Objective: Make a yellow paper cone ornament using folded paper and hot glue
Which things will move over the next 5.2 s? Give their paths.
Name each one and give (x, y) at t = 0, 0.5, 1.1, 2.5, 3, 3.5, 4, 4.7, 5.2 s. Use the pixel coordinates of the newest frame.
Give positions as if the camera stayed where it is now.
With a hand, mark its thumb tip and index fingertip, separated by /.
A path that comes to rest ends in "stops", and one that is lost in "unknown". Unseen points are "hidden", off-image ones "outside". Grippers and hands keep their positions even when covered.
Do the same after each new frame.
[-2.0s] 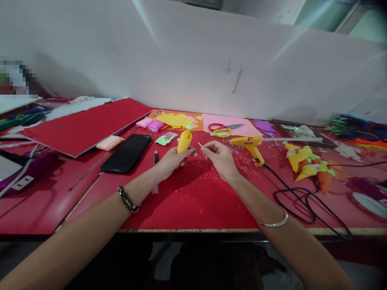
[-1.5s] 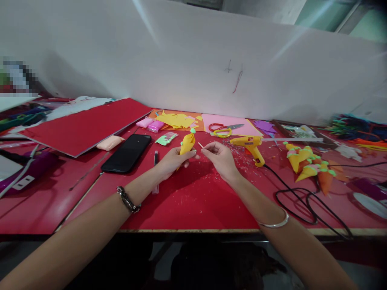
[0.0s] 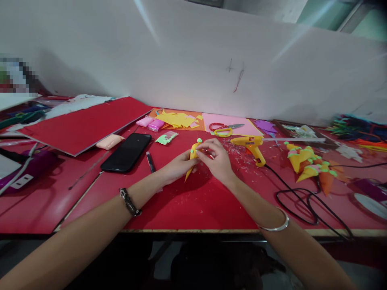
yellow paper cone ornament with green trim: (194, 154) (194, 154) (195, 152) (185, 142) (188, 145) (188, 145) (187, 143) stops
left hand: (203, 159)/(201, 160) (202, 161)/(201, 159) (203, 159)/(203, 155) (195, 150)/(191, 151) (199, 155)/(194, 150) (198, 153)/(193, 152) (197, 152)/(194, 146) stops
right hand: (198, 152)/(196, 149) (199, 151)/(195, 150) (200, 151)/(200, 148) (206, 169)/(198, 168) (201, 159)/(199, 157) (199, 156)/(195, 155) (209, 143)/(208, 145) (205, 145)/(208, 151) (209, 142)/(205, 147)

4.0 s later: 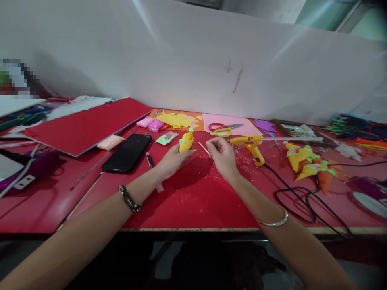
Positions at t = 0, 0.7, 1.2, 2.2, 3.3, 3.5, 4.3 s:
yellow paper cone ornament with green trim: (186, 143) (185, 142) (185, 142) (186, 142) (192, 149) stops
thin wooden stick: (205, 150) (204, 148) (203, 148) (204, 148) (210, 156) stops
left hand: (196, 151)/(194, 146) (196, 150)/(194, 146) (197, 151)/(194, 147) (197, 151)/(194, 146) (202, 159)/(200, 154) stops
right hand: (208, 143)/(207, 145) (205, 145)/(207, 151) (209, 142)/(204, 147) (207, 145)/(204, 147) (198, 152)/(196, 149) (199, 152)/(197, 149) (200, 151)/(200, 151)

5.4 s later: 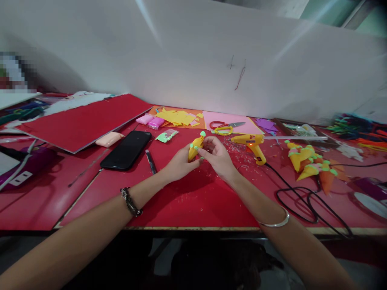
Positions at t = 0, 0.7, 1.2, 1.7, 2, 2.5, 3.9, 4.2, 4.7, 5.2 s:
yellow paper cone ornament with green trim: (195, 148) (188, 140) (188, 146) (186, 146) (185, 146) (185, 147) (193, 151) stops
left hand: (204, 160)/(203, 155) (198, 147)/(194, 147) (192, 140)/(195, 146) (182, 133)/(194, 144) (183, 135)/(193, 144) (183, 135)/(194, 143) (190, 140)/(200, 145) stops
right hand: (198, 149)/(203, 144) (200, 151)/(194, 147) (203, 147)/(202, 145) (201, 148)/(201, 145) (204, 144)/(204, 149) (202, 146)/(204, 151) (200, 148)/(196, 144) (202, 147)/(196, 143) (201, 146)/(198, 144) (200, 148)/(202, 144)

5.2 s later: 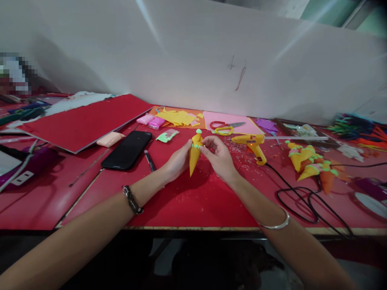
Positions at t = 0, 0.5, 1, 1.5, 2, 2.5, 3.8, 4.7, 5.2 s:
yellow paper cone ornament with green trim: (195, 151) (195, 149) (192, 144) (189, 143) (187, 146) (187, 145) (193, 143) (202, 146) (198, 158)
left hand: (193, 140)/(201, 144) (197, 143)/(200, 143) (201, 149)/(199, 141) (196, 145)/(196, 140) (198, 149)/(197, 149) (197, 147)/(197, 143) (198, 147)/(199, 141) (174, 142)/(166, 126) (175, 147)/(164, 139)
right hand: (201, 148)/(203, 144) (198, 150)/(200, 139) (195, 155)/(200, 139) (193, 158)/(192, 160) (191, 161)/(192, 163) (191, 161)/(193, 165) (191, 162)/(195, 163) (201, 158)/(203, 157) (198, 157)/(208, 164)

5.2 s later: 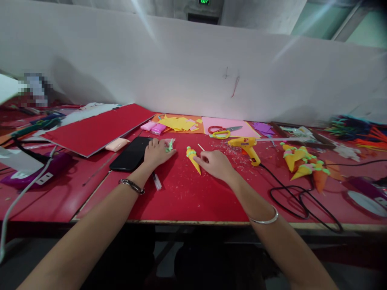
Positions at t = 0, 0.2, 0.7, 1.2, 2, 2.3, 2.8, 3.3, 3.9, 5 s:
thin wooden stick: (202, 149) (202, 149) (202, 149) (204, 152) (201, 148) (201, 149) (202, 148) (207, 154) (206, 152) (218, 164)
plastic packet of green clay: (169, 145) (169, 143) (171, 148) (185, 151) (187, 156) (187, 157) (189, 159) (184, 152) (172, 147) (168, 150)
left hand: (175, 150)/(165, 143) (167, 148)/(165, 142) (172, 153)/(172, 145) (186, 157)/(189, 142) (193, 165)/(193, 149) (193, 167)/(188, 157) (193, 164)/(187, 159) (187, 152)/(182, 154) (176, 146)/(173, 133) (198, 158)/(200, 148)
right hand: (195, 158)/(204, 165) (196, 154)/(203, 162) (199, 153)/(200, 159) (199, 153)/(191, 146) (193, 162)/(190, 162) (193, 164)/(190, 165) (194, 162)/(191, 161) (207, 144)/(207, 145) (201, 151)/(199, 148) (207, 145)/(206, 146)

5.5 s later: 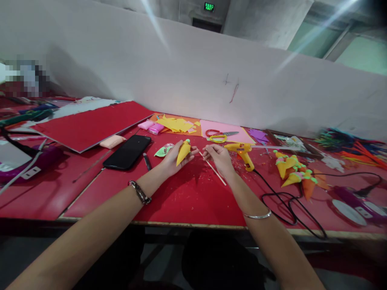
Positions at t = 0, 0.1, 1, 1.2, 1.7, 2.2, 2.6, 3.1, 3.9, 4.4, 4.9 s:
yellow paper cone ornament with green trim: (183, 152) (183, 153) (195, 151) (195, 149) (196, 150) (189, 145) (192, 149) (193, 150) (194, 152) stops
thin wooden stick: (212, 167) (210, 165) (213, 169) (213, 169) (208, 164) (204, 159) (204, 159) hidden hidden hidden hidden
left hand: (184, 142)/(191, 145) (181, 141)/(191, 147) (202, 157)/(197, 141) (200, 155)/(196, 143) (198, 158)/(198, 144) (195, 151)/(192, 152) (199, 153)/(197, 153) (201, 153)/(199, 154) (202, 154)/(199, 156) (204, 157)/(200, 156) (204, 159)/(202, 156)
right hand: (206, 146)/(204, 150) (203, 149)/(205, 150) (205, 147)/(206, 148) (205, 147)/(204, 145) (197, 152)/(195, 146) (203, 148)/(201, 146) (202, 148)/(200, 143) (200, 149)/(196, 145) stops

